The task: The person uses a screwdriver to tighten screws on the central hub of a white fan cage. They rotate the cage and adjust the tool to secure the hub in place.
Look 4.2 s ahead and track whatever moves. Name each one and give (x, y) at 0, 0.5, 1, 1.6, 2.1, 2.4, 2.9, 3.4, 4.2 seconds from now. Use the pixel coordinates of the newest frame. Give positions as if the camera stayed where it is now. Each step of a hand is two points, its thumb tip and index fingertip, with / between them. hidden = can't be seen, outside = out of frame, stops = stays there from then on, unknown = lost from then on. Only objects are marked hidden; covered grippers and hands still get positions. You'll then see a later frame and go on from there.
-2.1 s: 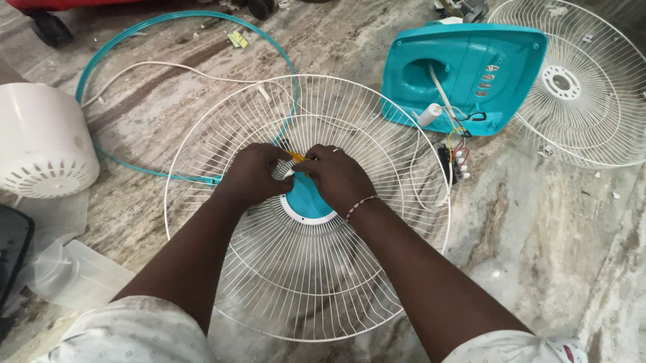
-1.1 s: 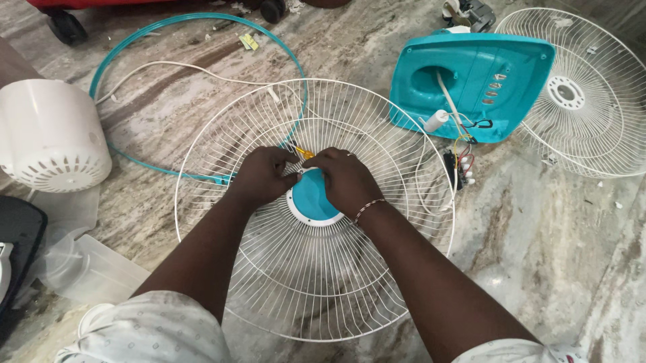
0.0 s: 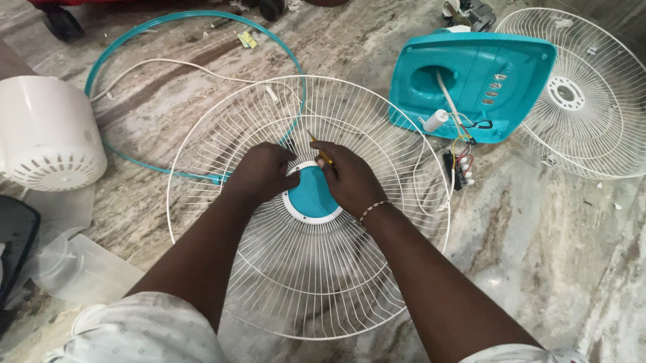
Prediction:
small yellow screwdriver: (320, 150) (320, 152) (315, 150) (313, 154) (309, 151) (290, 145) (298, 163) (297, 158) (302, 158)
left hand: (297, 181)/(295, 158) (289, 166)/(294, 155) (294, 163)/(288, 165) (292, 166)/(289, 164) (293, 165)/(293, 161) (292, 170)/(290, 166) (292, 180)/(296, 163) (289, 180)/(295, 162) (293, 174)/(296, 167)
right hand: (323, 165)/(313, 143) (314, 163)/(310, 142) (316, 140)/(323, 145) (312, 143)/(321, 149) (300, 149)/(315, 147) (294, 149)/(295, 148) (302, 162)/(296, 156) (306, 149)/(300, 144) (295, 132)/(325, 125)

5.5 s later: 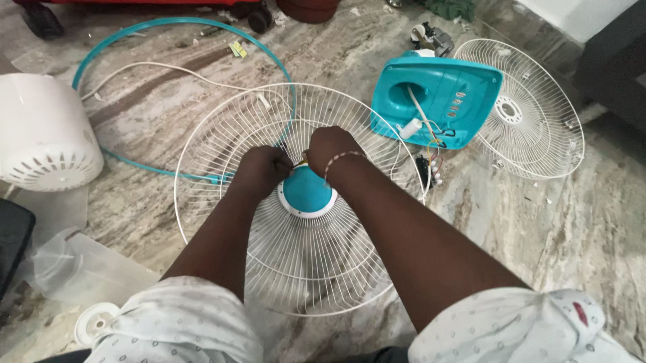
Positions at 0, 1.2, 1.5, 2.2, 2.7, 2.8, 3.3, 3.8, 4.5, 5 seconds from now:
small yellow screwdriver: (304, 159) (297, 164) (300, 164) hidden hidden hidden hidden hidden (330, 157) (317, 195)
left hand: (288, 173)/(288, 165) (293, 181)/(289, 166) (290, 181)/(287, 168) (292, 166)/(289, 157) (291, 170)/(290, 161) (293, 172)/(290, 161) (286, 187)/(280, 171) (287, 186)/(282, 172) (281, 169)/(282, 163) (274, 220)/(290, 204)
right hand: (301, 156)/(320, 152) (295, 146)/(314, 151) (300, 152)/(318, 153) (288, 155)/(287, 153) (293, 160)/(309, 161) (298, 158)/(307, 153) (289, 155)/(287, 152) (287, 166)/(284, 165) (332, 161)/(335, 148) (313, 236)/(310, 211)

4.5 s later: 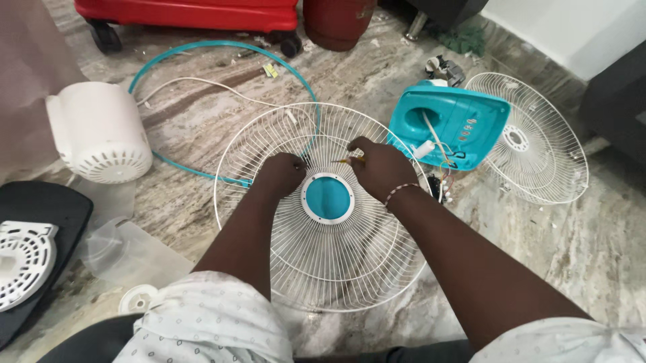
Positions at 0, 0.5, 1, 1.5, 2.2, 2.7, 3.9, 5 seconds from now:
small yellow screwdriver: (350, 160) (336, 196) (353, 180) (348, 197) (337, 178) (341, 193) (323, 196) (342, 194)
left hand: (303, 172)/(303, 166) (295, 217)/(310, 203) (303, 223)/(310, 211) (308, 193)/(307, 200) (320, 190)/(320, 195) (308, 195)/(308, 199) (311, 201)/(309, 206) (303, 224)/(310, 218)
right hand: (353, 164)/(355, 154) (331, 233)/(328, 210) (351, 207)/(350, 204) (339, 215)/(337, 205) (326, 202)/(328, 197) (331, 215)/(332, 215) (319, 227)/(321, 220) (340, 206)/(343, 187)

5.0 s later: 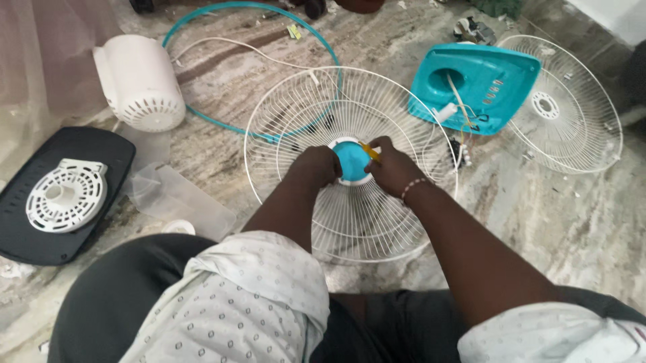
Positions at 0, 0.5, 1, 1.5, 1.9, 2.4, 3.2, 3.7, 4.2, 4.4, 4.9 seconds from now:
small yellow screwdriver: (370, 152) (366, 166) (351, 172) (355, 174) (349, 176) (350, 175) (351, 174) (352, 172) (350, 169) stops
left hand: (329, 183)/(337, 177) (324, 187)/(341, 177) (330, 192)/(344, 177) (333, 191)/(342, 178) (332, 191)/(340, 178) (333, 191)/(339, 179) (333, 188)/(338, 176) (339, 185)/(342, 175) (349, 177)/(341, 167) (348, 172)/(339, 166) (346, 182)/(346, 164)
right hand: (368, 164)/(372, 146) (361, 173)/(368, 168) (355, 170)/(362, 163) (357, 173)/(369, 170) (352, 171)/(363, 165) (353, 172)/(348, 169) (352, 168)/(364, 159) (359, 169)/(355, 168) (344, 163)/(363, 134) (341, 143)/(358, 148) (349, 162)/(353, 153)

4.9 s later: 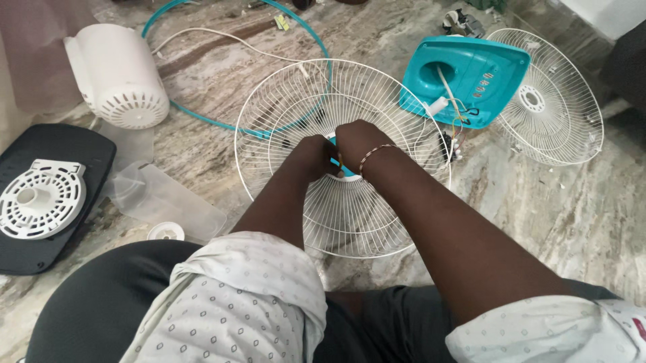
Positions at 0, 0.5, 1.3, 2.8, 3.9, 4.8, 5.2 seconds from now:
left hand: (339, 177)/(339, 159) (343, 167)/(344, 157) (330, 176)/(334, 172) (338, 181)/(336, 165) (336, 183)/(337, 170) (334, 172)/(333, 160) (336, 182)/(333, 169)
right hand: (342, 157)/(347, 148) (349, 162)/(361, 153) (347, 152)/(349, 151) (336, 161)/(348, 151) (341, 168)/(352, 171) (333, 169)/(339, 160) (339, 159)/(344, 157)

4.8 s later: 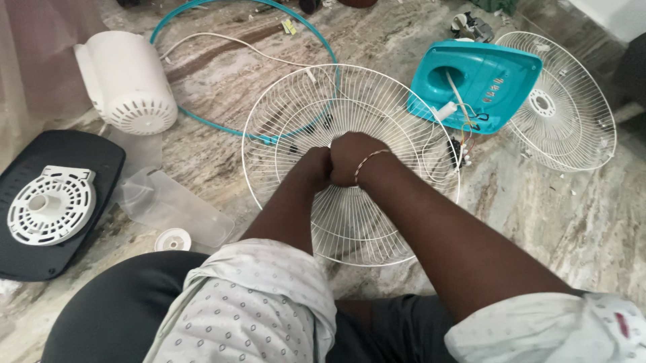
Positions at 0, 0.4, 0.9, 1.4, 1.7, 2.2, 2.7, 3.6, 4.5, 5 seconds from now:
left hand: (338, 177)/(337, 165) (340, 188)/(338, 174) (346, 183)/(344, 165) (341, 191)/(342, 178) (337, 191)/(342, 176) (337, 188)/(338, 176) (341, 186)/(338, 175) (336, 189)/(337, 177) (335, 189)/(337, 178) (333, 187)/(333, 169)
right hand: (338, 176)/(344, 166) (344, 165)/(349, 163) (340, 170)/(338, 161) (357, 167)/(367, 165) (351, 168)/(358, 163) (347, 174)/(352, 169) (335, 158)/(364, 167) (345, 174)/(348, 170) (348, 170)/(352, 162) (345, 168)/(346, 167)

